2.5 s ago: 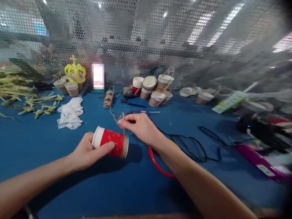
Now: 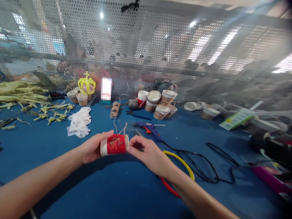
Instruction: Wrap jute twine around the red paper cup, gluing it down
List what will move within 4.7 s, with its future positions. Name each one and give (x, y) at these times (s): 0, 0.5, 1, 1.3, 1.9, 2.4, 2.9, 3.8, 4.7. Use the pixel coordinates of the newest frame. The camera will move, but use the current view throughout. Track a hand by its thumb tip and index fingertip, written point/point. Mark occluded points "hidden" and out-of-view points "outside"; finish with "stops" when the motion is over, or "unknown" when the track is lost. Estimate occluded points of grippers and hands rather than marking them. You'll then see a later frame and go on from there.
red paper cup: (115, 145) (116, 145) (119, 152) (117, 150) (116, 148) (114, 146) (114, 143) stops
blue hot glue gun: (149, 128) (149, 128) (149, 128) (149, 128) (149, 128) (155, 128) (153, 131) (152, 139) (149, 147)
jute twine strand: (120, 130) (122, 130) (110, 129) (110, 131) (112, 129) stops
left hand: (115, 130)/(121, 139) (120, 141)/(122, 144) (121, 149)/(119, 156) (120, 143)/(113, 152) (119, 141)/(119, 147) (117, 140)/(117, 147) (117, 136)/(116, 146) (117, 137)/(111, 146) (116, 138)/(118, 143)
right hand: (127, 147)/(131, 151) (130, 135)/(126, 137) (111, 137)/(107, 136) (112, 136)/(108, 136) (151, 132)/(155, 134) (149, 136)/(154, 142) (143, 141)/(142, 147) (141, 145)/(143, 149) (140, 156)/(149, 165)

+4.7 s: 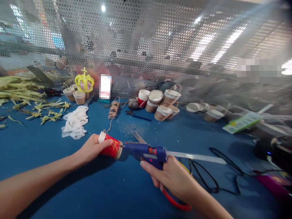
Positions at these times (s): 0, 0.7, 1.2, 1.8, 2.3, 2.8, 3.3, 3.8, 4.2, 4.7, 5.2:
blue hot glue gun: (149, 154) (148, 156) (146, 161) (146, 163) (146, 163) (146, 155) (149, 156) (147, 151) (149, 156) (149, 159) (149, 160)
left hand: (113, 141)/(115, 146) (113, 141)/(117, 146) (113, 143)/(118, 147) (113, 143)/(118, 149) (112, 142)/(113, 151) (113, 145)/(116, 151) (114, 146)/(116, 154) (113, 148)/(112, 155) (114, 146)/(116, 152) (115, 145)/(118, 150) (115, 146)/(119, 151)
right hand: (139, 162)/(148, 173) (139, 163)/(144, 168) (142, 167)/(142, 160) (144, 168)/(140, 171) (142, 167)/(141, 164) (141, 162)/(140, 163) (142, 163)/(147, 172) (139, 158)/(155, 177) (143, 165)/(146, 175) (152, 169)/(142, 171) unknown

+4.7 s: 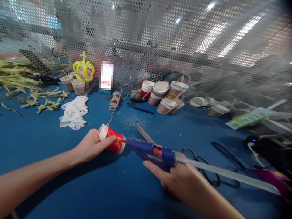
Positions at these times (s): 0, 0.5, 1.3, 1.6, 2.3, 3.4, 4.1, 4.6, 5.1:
red paper cup: (112, 139) (112, 139) (112, 139) (112, 141) (112, 140) (112, 140) (112, 138) (111, 139) (115, 147)
blue hot glue gun: (154, 153) (154, 154) (155, 155) (155, 150) (154, 149) (154, 148) (157, 132) (151, 118) (153, 123)
left hand: (118, 137)/(120, 142) (117, 138)/(121, 143) (117, 138)/(120, 144) (116, 139)/(117, 147) (116, 140)/(116, 147) (115, 141)/(111, 153) (114, 138)/(110, 148) (113, 140)/(103, 150) (116, 155)/(105, 165)

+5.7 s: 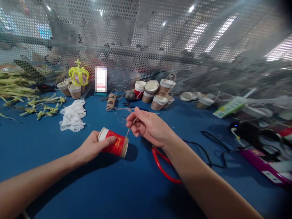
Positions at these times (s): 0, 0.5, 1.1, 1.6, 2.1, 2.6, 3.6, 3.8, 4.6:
red paper cup: (114, 142) (115, 144) (114, 146) (113, 145) (113, 145) (108, 133) (112, 135) (112, 135) (109, 135)
jute twine strand: (130, 122) (128, 120) (126, 120) (120, 125) (119, 125) (120, 122) (114, 121) (113, 121) (117, 118)
left hand: (117, 138)/(113, 146) (117, 142)/(112, 152) (116, 145)/(104, 158) (115, 147)/(100, 159) (113, 148)/(99, 160) (110, 132)/(112, 139) (114, 137)/(116, 143) (114, 137)/(116, 142) (111, 122)/(115, 128)
right hand: (131, 110)/(129, 120) (129, 121)/(124, 121) (126, 126)/(120, 128) (124, 130)/(117, 129) (122, 132)/(115, 131) (127, 121)/(128, 130) (124, 140)/(126, 141) (124, 140)/(126, 141) (122, 143)/(126, 142)

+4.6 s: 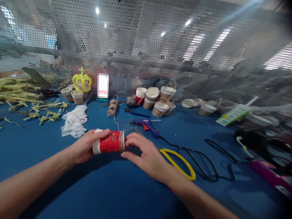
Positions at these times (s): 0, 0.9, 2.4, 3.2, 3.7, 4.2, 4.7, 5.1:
red paper cup: (109, 142) (117, 155) (113, 150) (112, 148) stops
blue hot glue gun: (147, 125) (147, 125) (146, 125) (150, 140) (152, 151) (151, 154) stops
jute twine strand: (118, 125) (113, 131) (107, 129) stops
left hand: (112, 129)/(116, 135) (121, 149)/(118, 158) (117, 144)/(117, 150) (115, 139)/(114, 146) (116, 136)/(116, 142) stops
right hand: (123, 151)/(126, 150) (127, 136)/(115, 135) (149, 130)/(151, 128) (142, 150)/(144, 155) (149, 156)/(149, 161) (148, 159)/(153, 165) unknown

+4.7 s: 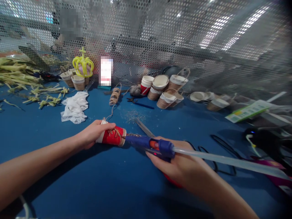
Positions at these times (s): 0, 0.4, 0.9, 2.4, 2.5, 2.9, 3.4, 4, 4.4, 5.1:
blue hot glue gun: (153, 146) (153, 146) (153, 146) (153, 143) (153, 143) (152, 139) (149, 136) (149, 136) (153, 140) (155, 148)

